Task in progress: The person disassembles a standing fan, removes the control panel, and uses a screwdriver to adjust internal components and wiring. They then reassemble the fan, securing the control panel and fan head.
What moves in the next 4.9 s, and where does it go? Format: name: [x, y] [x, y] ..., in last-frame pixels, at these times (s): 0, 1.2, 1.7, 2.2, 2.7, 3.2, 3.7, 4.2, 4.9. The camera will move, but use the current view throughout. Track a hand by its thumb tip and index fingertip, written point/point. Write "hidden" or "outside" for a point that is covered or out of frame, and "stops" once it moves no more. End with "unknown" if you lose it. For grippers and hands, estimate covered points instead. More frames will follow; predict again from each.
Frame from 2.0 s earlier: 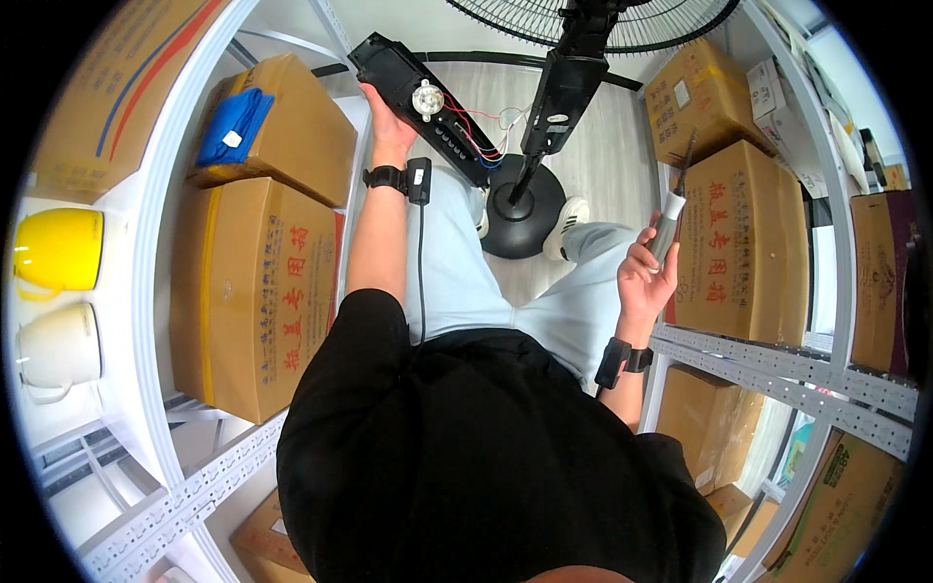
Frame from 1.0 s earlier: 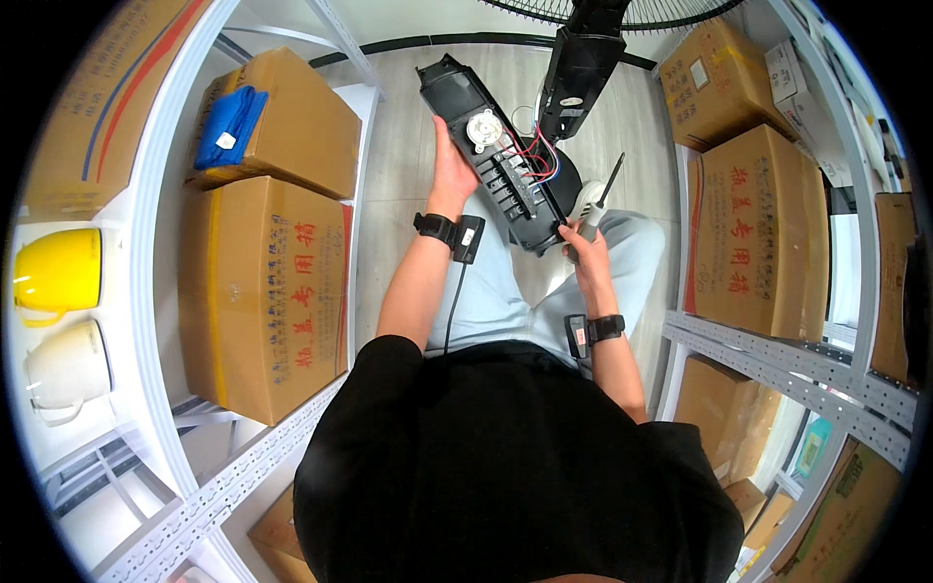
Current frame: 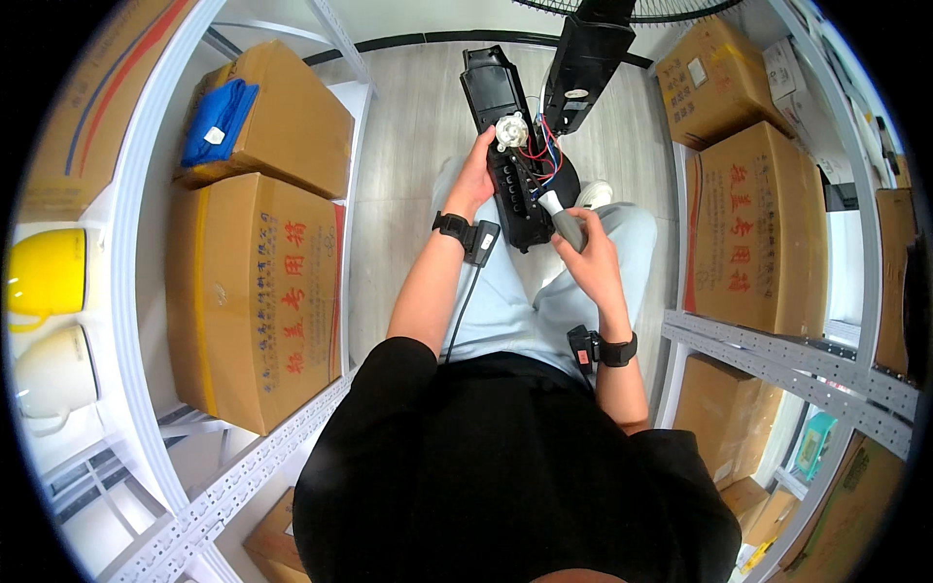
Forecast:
gray and white screwdriver: [551, 203] [550, 203] [547, 200] [558, 175] [550, 158] [552, 153] [529, 143] stops
right hand: [558, 237]/[570, 215] [561, 238]/[570, 217] [559, 236]/[569, 213] [589, 175]/[603, 179] [571, 159]/[584, 148] [567, 137]/[586, 123] [540, 136]/[552, 112] [545, 134]/[552, 101] [548, 137]/[558, 107]

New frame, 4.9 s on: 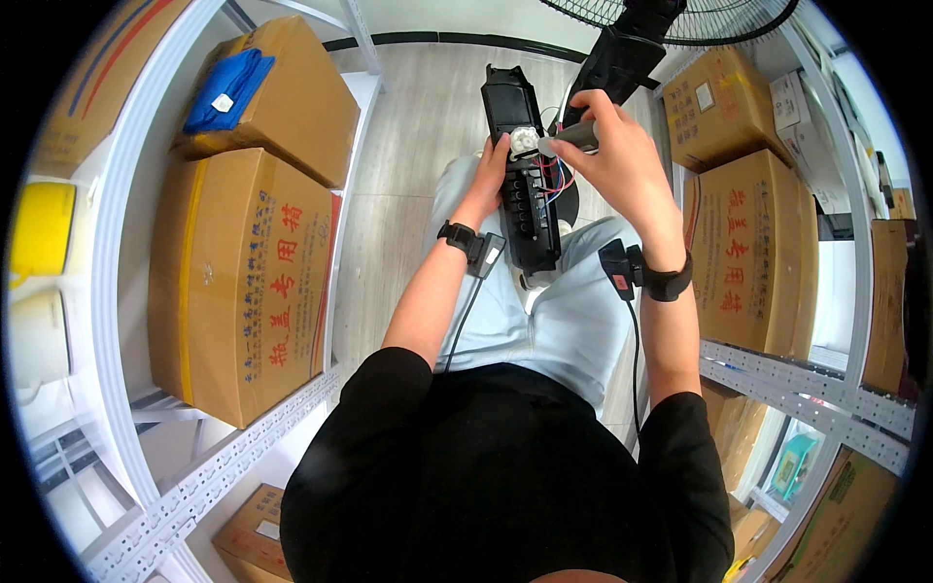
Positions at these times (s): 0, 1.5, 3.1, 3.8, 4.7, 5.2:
black fan control panel: [523, 165] [518, 176] stops
gray and white screwdriver: [548, 146] [581, 150] [586, 219] [578, 222] [573, 177] [572, 155]
left hand: [505, 133]/[515, 132] [500, 141]/[479, 118] [494, 139]/[497, 134] [491, 128]/[480, 114] [520, 155]/[501, 140] [520, 156]/[500, 140]
right hand: [568, 138]/[581, 110] [614, 164]/[633, 158] [567, 228]/[568, 219] [551, 234]/[552, 210] [593, 203]/[596, 171] [595, 170]/[601, 156]

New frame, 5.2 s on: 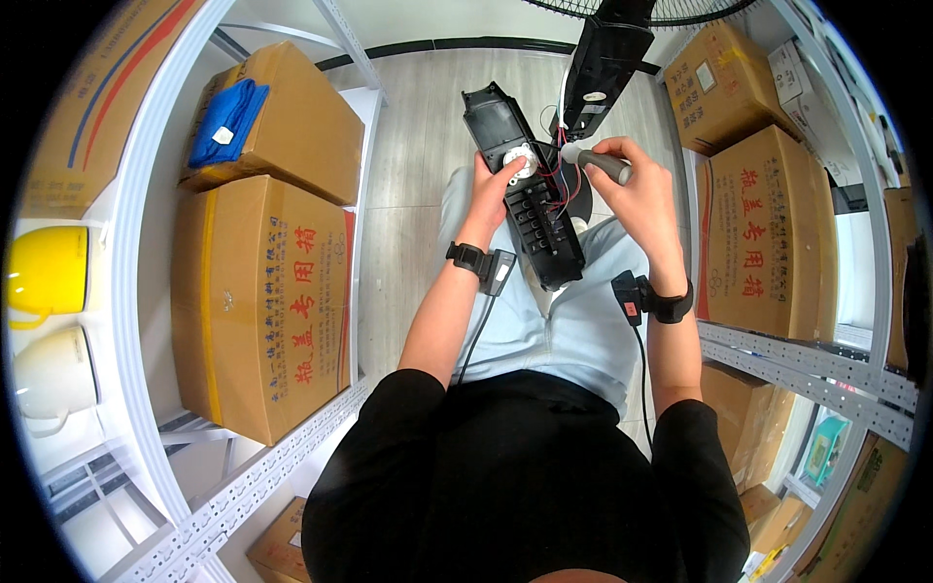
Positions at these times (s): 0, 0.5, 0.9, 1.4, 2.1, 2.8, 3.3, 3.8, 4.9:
gray and white screwdriver: [571, 153] [566, 152] [559, 135] [556, 126] [553, 127] [555, 127] [557, 126] [559, 123] [626, 134]
left hand: [523, 158]/[502, 144] [524, 160]/[502, 145] [527, 162]/[503, 145] [526, 161]/[504, 145] [527, 161]/[506, 146] [527, 161]/[508, 146] [527, 162]/[507, 147] [524, 160]/[497, 135] [505, 150]/[509, 146]
right hand: [596, 166]/[601, 150] [588, 149]/[595, 143] [566, 91]/[594, 114] [567, 108]/[573, 84] [550, 117]/[563, 93] [565, 120]/[569, 88] [562, 114]/[576, 88] [580, 116]/[590, 95] [667, 156]/[646, 150]

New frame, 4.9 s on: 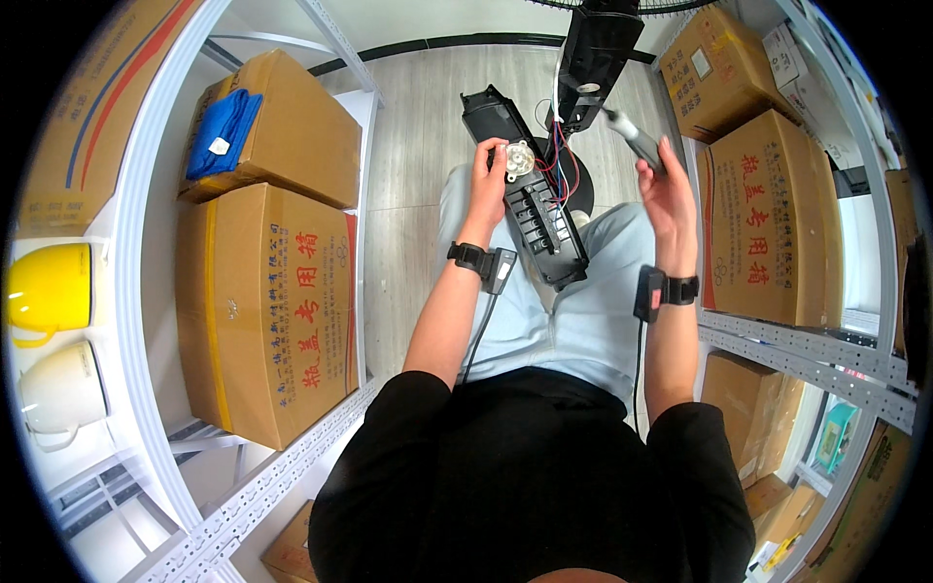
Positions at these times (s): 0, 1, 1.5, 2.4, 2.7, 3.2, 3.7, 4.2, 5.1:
gray and white screwdriver: [620, 124] [592, 214] [588, 215] [627, 207] [613, 193] [580, 205] [574, 203] [568, 187] [565, 176]
left hand: [499, 147]/[503, 143] [490, 147]/[494, 143] [491, 134]/[490, 129] [529, 192]/[505, 148] stops
right hand: [662, 144]/[641, 139] [568, 222]/[564, 202] [566, 227]/[560, 205] [605, 224]/[609, 205] [629, 238]/[622, 192] [607, 227]/[607, 203] [602, 226]/[602, 202] [588, 175]/[615, 172] [591, 173]/[597, 149]

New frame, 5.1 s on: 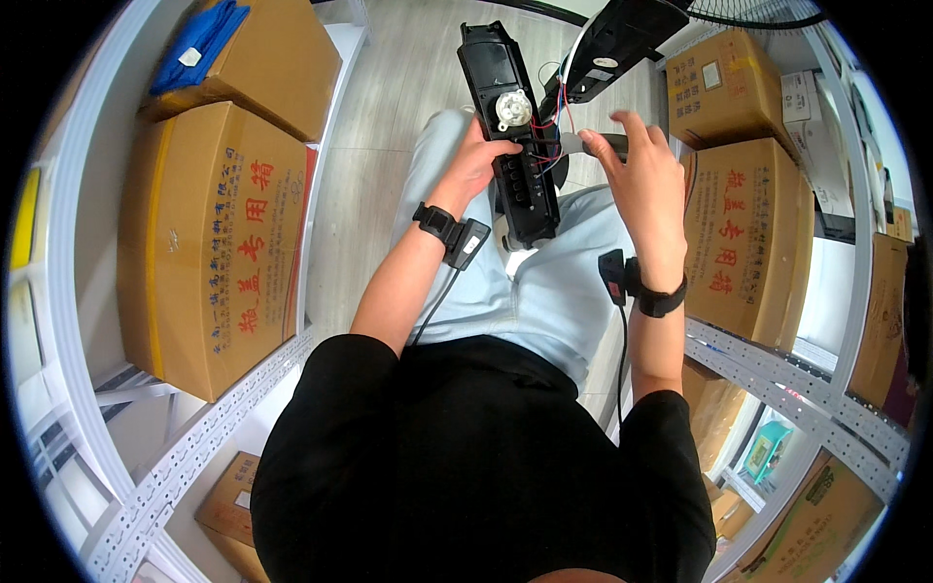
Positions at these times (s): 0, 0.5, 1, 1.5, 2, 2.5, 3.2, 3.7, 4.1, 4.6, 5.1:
gray and white screwdriver: [570, 143] [568, 138] [565, 133] [570, 141] [568, 136] [575, 143] [576, 135] [591, 130] [596, 129] [624, 132] [631, 172]
left hand: [519, 148]/[511, 108] [520, 147]/[512, 109] [520, 146]/[510, 108] [519, 149]/[512, 109] [519, 147]/[511, 109] [517, 148]/[510, 109] [516, 145]/[488, 92] [522, 147]/[521, 111] [517, 130]/[517, 125] [507, 120]/[515, 122] [497, 118]/[507, 118]
right hand: [600, 147]/[612, 125] [592, 136]/[604, 112] [590, 136]/[606, 113] [591, 135]/[613, 113] [587, 136]/[610, 114] [599, 140]/[618, 110] [608, 136]/[633, 119] [626, 131]/[656, 120] [633, 131]/[661, 125] [678, 150]/[675, 154] [618, 196]/[615, 174]

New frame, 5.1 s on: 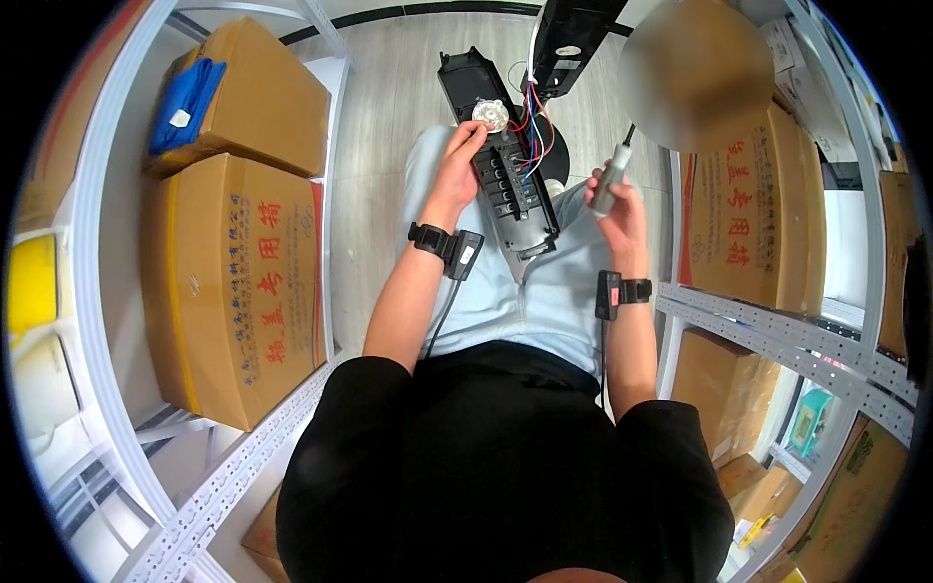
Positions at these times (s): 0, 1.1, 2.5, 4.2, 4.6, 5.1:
black fan control panel: [500, 149] [503, 151] [464, 125] stops
gray and white screwdriver: [621, 157] [567, 177] [570, 199] [548, 189] [540, 185] [536, 187]
left hand: [478, 128]/[488, 126] [473, 95]/[468, 87] [488, 150]/[465, 123] stops
right hand: [612, 184]/[606, 162] [541, 190]/[537, 166] [605, 226]/[611, 200] [570, 193]/[598, 174] [562, 193]/[577, 165] [559, 196]/[573, 172]

